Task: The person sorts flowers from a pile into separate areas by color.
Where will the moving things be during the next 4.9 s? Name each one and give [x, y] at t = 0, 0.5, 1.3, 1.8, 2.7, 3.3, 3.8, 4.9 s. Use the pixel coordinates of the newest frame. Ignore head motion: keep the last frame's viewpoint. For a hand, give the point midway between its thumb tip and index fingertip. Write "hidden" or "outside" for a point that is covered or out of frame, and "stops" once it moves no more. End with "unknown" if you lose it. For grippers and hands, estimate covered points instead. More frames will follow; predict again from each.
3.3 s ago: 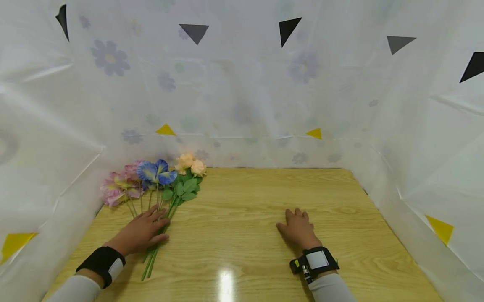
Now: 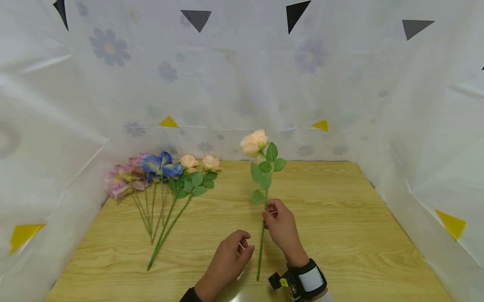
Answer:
peach rose with leafy stem: [266, 180] [333, 180] [361, 192] [361, 195] stops
blue iris flower: [165, 170] [165, 170] [165, 170] [165, 170] [163, 171] [177, 163] [226, 171] [282, 167]
left hand: [254, 243] [196, 228] [159, 224] [159, 228] [162, 209] [181, 202] [229, 225] [231, 228]
right hand: [266, 207] [340, 199] [374, 210] [374, 216] [343, 207] [299, 207] [257, 212] [287, 191]

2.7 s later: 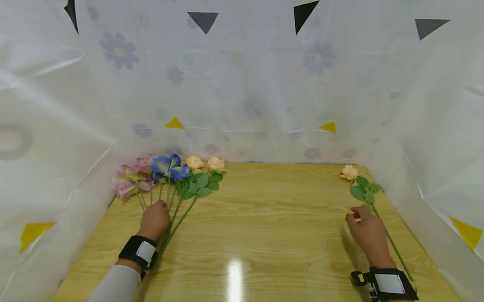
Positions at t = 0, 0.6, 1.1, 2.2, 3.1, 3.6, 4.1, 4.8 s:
blue iris flower: [169, 172] [182, 164] [231, 172] [288, 169] [329, 186] stops
left hand: [167, 210] [186, 203] [233, 227] [235, 231] [169, 222] [157, 221] [149, 225] [136, 222]
right hand: [351, 211] [304, 211] [262, 215] [293, 194] [341, 203] stops

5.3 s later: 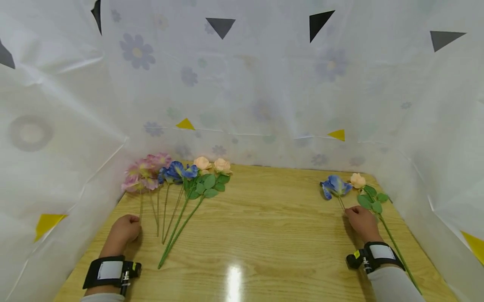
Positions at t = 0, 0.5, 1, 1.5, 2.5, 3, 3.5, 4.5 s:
pink iris flower: [141, 177] [159, 165] [240, 167] [277, 183] [304, 168] [299, 184] stops
pink iris flower: [138, 185] [138, 185] [138, 185] [138, 185] [138, 185] [138, 185] [138, 191] [149, 183]
left hand: [138, 222] [167, 211] [241, 223] [264, 238] [225, 228] [186, 224] [161, 227] [149, 228]
right hand: [349, 211] [340, 201] [276, 207] [265, 215] [306, 195] [307, 203] stops

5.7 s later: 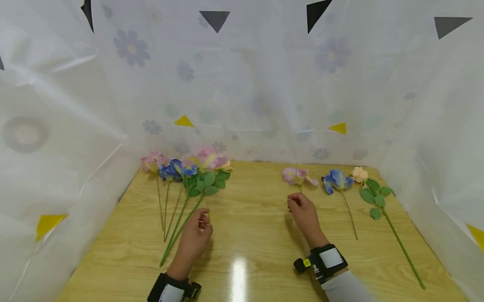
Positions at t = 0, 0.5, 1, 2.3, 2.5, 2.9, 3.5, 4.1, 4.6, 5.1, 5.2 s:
pink iris flower: [206, 164] [262, 176] [273, 172] [294, 171] stops
peach rose with leafy stem: [207, 188] [207, 188] [207, 188] [207, 188] [207, 189] [207, 188] [216, 176] [248, 168] [262, 170] [305, 169] [321, 169]
left hand: [212, 219] [253, 238] [255, 236] [181, 229] [179, 233] [180, 233] [202, 231] [241, 235] [253, 239] [227, 229] [212, 224]
right hand: [289, 198] [258, 205] [271, 199] [304, 191] [305, 188] [306, 187] [272, 200] [247, 198] [257, 199] [306, 193] [326, 192]

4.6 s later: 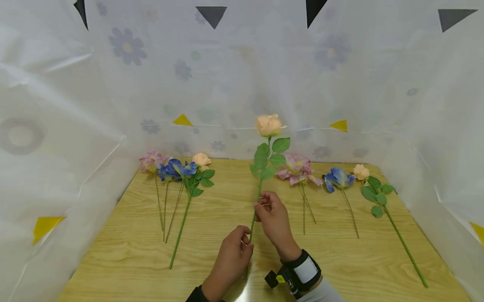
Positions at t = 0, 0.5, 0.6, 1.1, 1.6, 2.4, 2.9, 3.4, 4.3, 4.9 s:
peach rose with leafy stem: [262, 170] [306, 168] [322, 168] [377, 185] [377, 190] stops
peach rose with leafy stem: [194, 186] [194, 186] [194, 186] [194, 186] [194, 186] [194, 185] [203, 185] [236, 173] [264, 167] [280, 164]
left hand: [254, 240] [228, 229] [213, 225] [182, 230] [185, 227] [181, 232] [186, 230] [221, 229] [251, 234] [232, 221]
right hand: [258, 199] [307, 193] [327, 192] [390, 205] [393, 214] [347, 202] [326, 203] [284, 206] [256, 202] [281, 195]

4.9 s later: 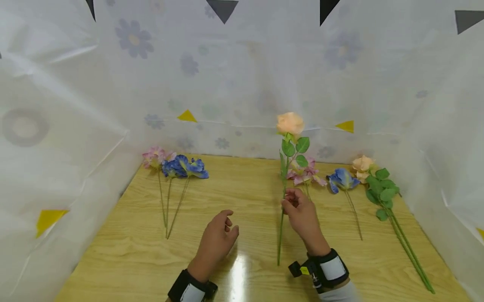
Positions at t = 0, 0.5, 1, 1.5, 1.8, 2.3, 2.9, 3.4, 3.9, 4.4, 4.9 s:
peach rose with leafy stem: [287, 164] [378, 171] [390, 188] [386, 194] stops
blue iris flower: [190, 172] [190, 172] [190, 172] [194, 172] [193, 168] [215, 158] [261, 166] [270, 170] [302, 160] [346, 158] [341, 171]
left hand: [236, 219] [184, 210] [176, 217] [179, 217] [183, 214] [207, 213] [250, 229] [261, 235] [251, 228] [197, 213] [176, 208]
right hand: [286, 195] [384, 194] [405, 212] [397, 217] [397, 216] [356, 196] [269, 199] [265, 201] [302, 190] [353, 183] [351, 192]

